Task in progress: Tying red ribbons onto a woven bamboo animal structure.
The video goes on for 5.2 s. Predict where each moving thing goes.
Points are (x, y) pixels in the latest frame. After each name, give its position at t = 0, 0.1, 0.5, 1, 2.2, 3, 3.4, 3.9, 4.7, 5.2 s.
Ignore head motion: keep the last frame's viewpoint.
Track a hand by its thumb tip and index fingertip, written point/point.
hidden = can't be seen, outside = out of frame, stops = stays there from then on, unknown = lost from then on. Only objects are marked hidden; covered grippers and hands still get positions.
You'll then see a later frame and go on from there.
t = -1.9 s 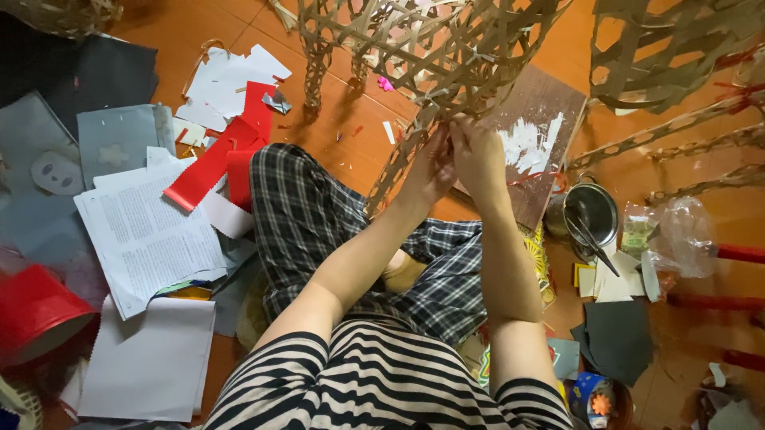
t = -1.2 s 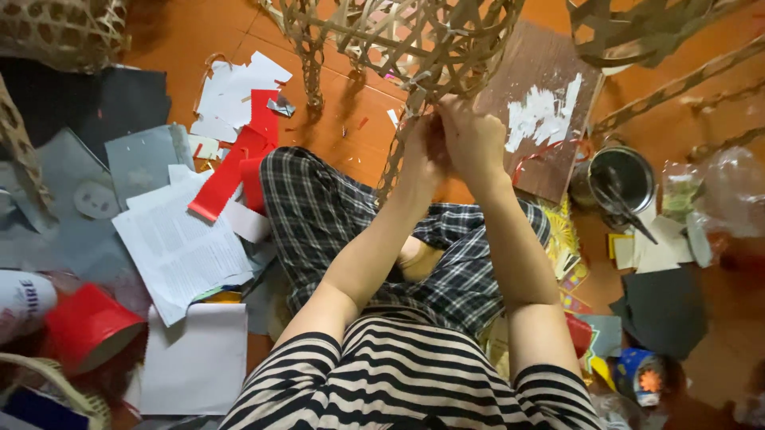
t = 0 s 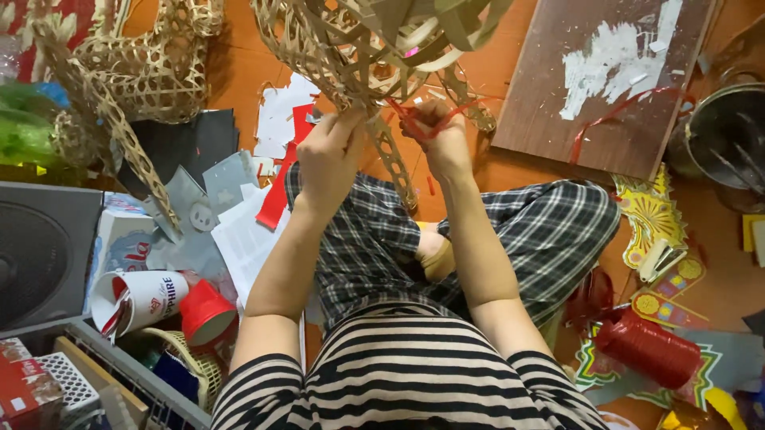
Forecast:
left hand: (364, 120)/(367, 114) (369, 120)/(372, 114) (370, 125)/(372, 119) (364, 124)/(366, 121) (373, 128)/(380, 125) (370, 124)/(372, 124) (370, 125)/(372, 126) (369, 127)/(376, 124) (372, 118)/(374, 119) (369, 124)/(370, 124)
right hand: (404, 121)/(414, 114) (400, 122)/(409, 115) (405, 122)/(417, 109) (410, 118)/(418, 112) (387, 124)/(403, 117) (392, 122)/(409, 117) (386, 120)/(404, 117) (396, 124)/(407, 113) (399, 123)/(400, 98) (403, 131)/(410, 104)

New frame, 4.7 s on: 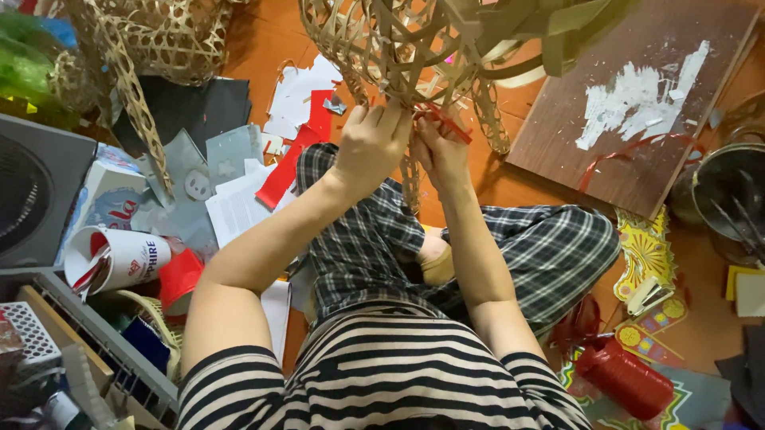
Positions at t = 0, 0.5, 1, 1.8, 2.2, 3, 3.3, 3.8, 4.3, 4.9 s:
woven bamboo animal frame: (397, 45) (399, 44) (395, 45) (394, 44) (373, 45) (321, 36) stops
thin red ribbon: (442, 119) (444, 119) (441, 121) (441, 127) (428, 130) (374, 144) (351, 155) (344, 162) (354, 135) (358, 130)
left hand: (405, 111)/(407, 111) (405, 115)/(405, 116) (408, 114)/(406, 115) (394, 127)/(393, 133) (375, 127)/(378, 122) (362, 143)/(359, 139) (361, 143)/(364, 139) (353, 147)/(356, 142) (365, 147)/(369, 148) (327, 134)/(337, 136)
right hand: (424, 122)/(429, 97) (424, 130)/(437, 106) (425, 132)/(431, 110) (426, 128)/(439, 122) (414, 142)/(437, 126) (365, 158)/(374, 160) (313, 255)/(318, 233) (354, 142)/(354, 148) (358, 141)/(345, 138) (384, 126)/(386, 133)

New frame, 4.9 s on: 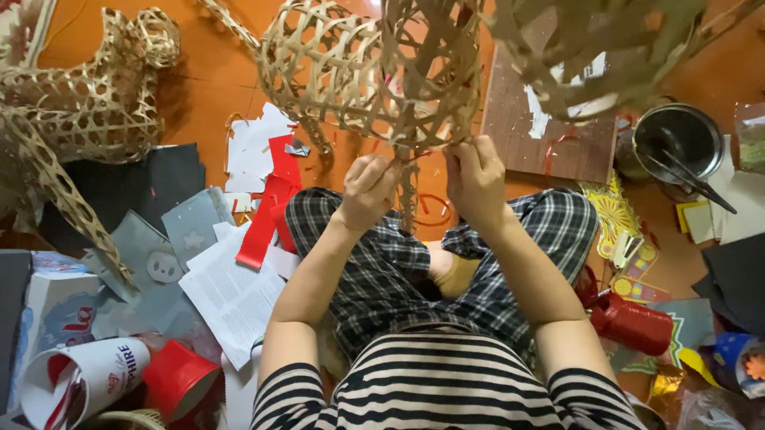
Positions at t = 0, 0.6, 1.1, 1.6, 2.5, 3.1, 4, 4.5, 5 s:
woven bamboo animal frame: (377, 74) (385, 78) (385, 85) (376, 78) (375, 83) (372, 87) (368, 89) (364, 81) (362, 73)
thin red ribbon: (423, 158) (424, 199) (406, 201) (427, 175) (431, 172) (419, 166) (431, 157) (416, 165) (420, 167)
red-handled scissors: (586, 289) (586, 289) (586, 289) (586, 289) (586, 289) (586, 289) (586, 289) (586, 289) (575, 305)
left hand: (396, 167)/(402, 167) (422, 175)/(434, 178) (403, 173)/(434, 178) (422, 170)/(434, 168) (420, 174)/(423, 164) (417, 167)/(416, 164) (409, 168)/(411, 173) (424, 164)/(420, 165) (428, 173)/(422, 175)
right hand: (447, 149)/(451, 155) (454, 170)/(452, 171) (466, 175)/(461, 180) (423, 183)/(429, 184) (431, 165)/(423, 166) (423, 171)/(419, 167) (445, 156)/(451, 163) (413, 253)/(414, 255) (592, 260)/(594, 268)

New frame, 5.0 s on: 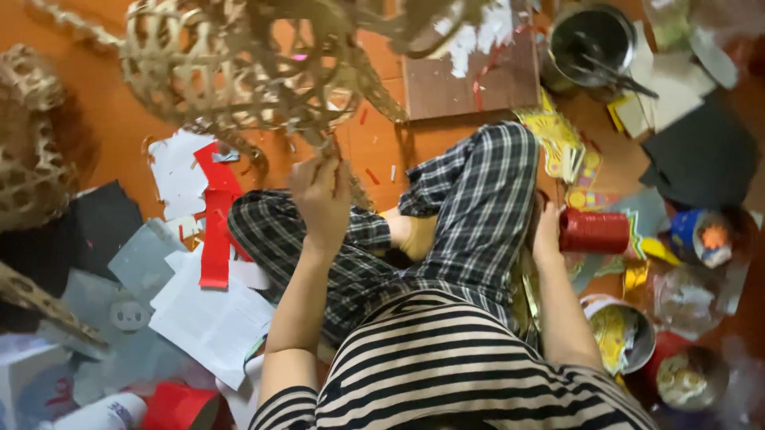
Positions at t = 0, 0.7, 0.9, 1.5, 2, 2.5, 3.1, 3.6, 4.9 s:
woven bamboo animal frame: (251, 66) (274, 61) (259, 63) (244, 65) (237, 47) (237, 47) (267, 13) outside (266, 8)
thin red ribbon: (336, 155) (333, 158) (328, 162) (317, 183) (353, 195) hidden hidden hidden hidden
red-handled scissors: (534, 239) (500, 199) (404, 177) (330, 165) (448, 158) (526, 239) hidden hidden hidden
left hand: (346, 160)/(341, 163) (340, 183)/(335, 177) (338, 185)/(333, 184) (324, 186)/(326, 188) (356, 199)/(356, 202) (336, 180)/(317, 170) (314, 162)/(292, 139) (334, 132)/(312, 105) (338, 146)/(318, 142)
right hand: (537, 195)/(542, 201) (503, 216)/(492, 197) (440, 197)/(432, 193) (386, 163)/(381, 161) (465, 167)/(467, 175) (529, 195)/(539, 196) (346, 105)/(354, 84) (360, 45)/(359, 27) (340, 80)/(347, 53)

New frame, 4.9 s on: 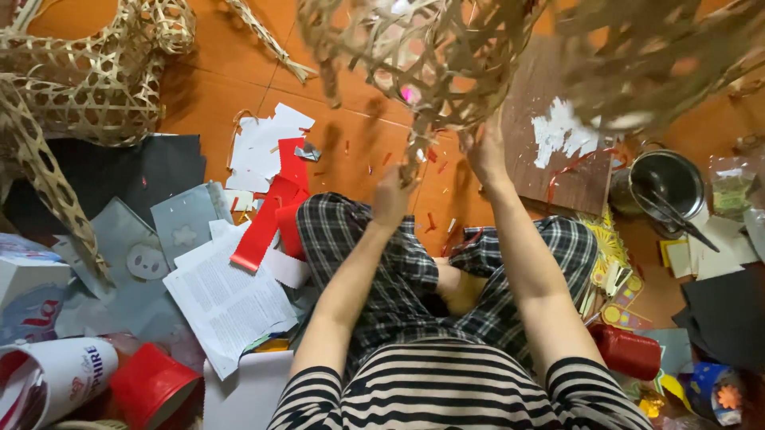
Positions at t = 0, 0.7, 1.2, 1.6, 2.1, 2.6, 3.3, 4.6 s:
woven bamboo animal frame: (424, 54) (386, 61) (386, 60) (391, 59) (394, 60) (387, 53) (467, 118) (390, 67)
left hand: (424, 181)/(409, 171) (430, 99)/(430, 91) (431, 84)/(434, 76) (439, 82)/(441, 74) (449, 57)/(447, 50) (461, 55)/(459, 59) (452, 81)/(453, 105) (462, 58)/(463, 75)
right hand: (456, 129)/(473, 110) (438, 169)/(443, 148) (442, 168)/(447, 147) (439, 170)/(445, 147) (436, 170)/(443, 148) (432, 173)/(442, 145) (456, 170)/(465, 143) (516, 172)/(520, 162)

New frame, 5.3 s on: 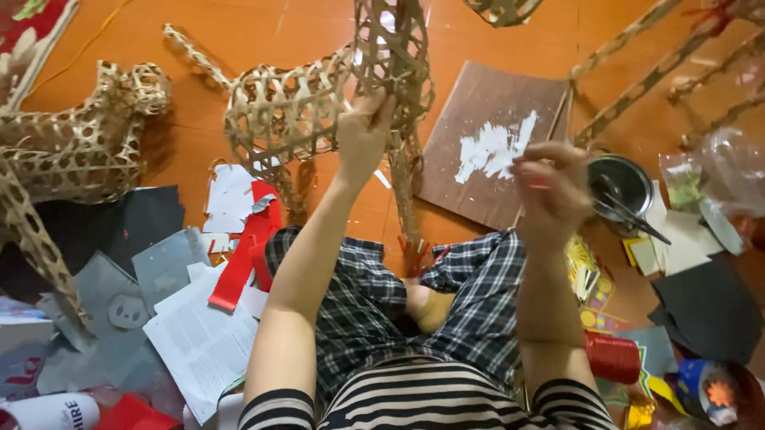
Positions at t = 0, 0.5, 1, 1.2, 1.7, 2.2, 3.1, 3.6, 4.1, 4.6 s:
thin red ribbon: (538, 182) (448, 106) (410, 84) (412, 83) (408, 89) (411, 113) (392, 183) (383, 189) (372, 174) (374, 178)
left hand: (390, 98)/(399, 110) (394, 107)/(404, 103) (396, 104)/(402, 96) (385, 99)/(387, 106) (390, 120)/(393, 121) (412, 117)/(413, 112) (405, 128)/(400, 138) (395, 137)/(393, 127) (401, 137)/(400, 140) (399, 134)/(403, 134)
right hand: (521, 157)/(514, 167) (451, 109)/(457, 112) (410, 92)/(409, 95) (412, 94)/(406, 92) (414, 96)/(412, 94) (433, 129)/(426, 93) (409, 121)/(405, 122) (410, 126)/(408, 121) (430, 108)/(432, 109) (423, 124)/(411, 122)

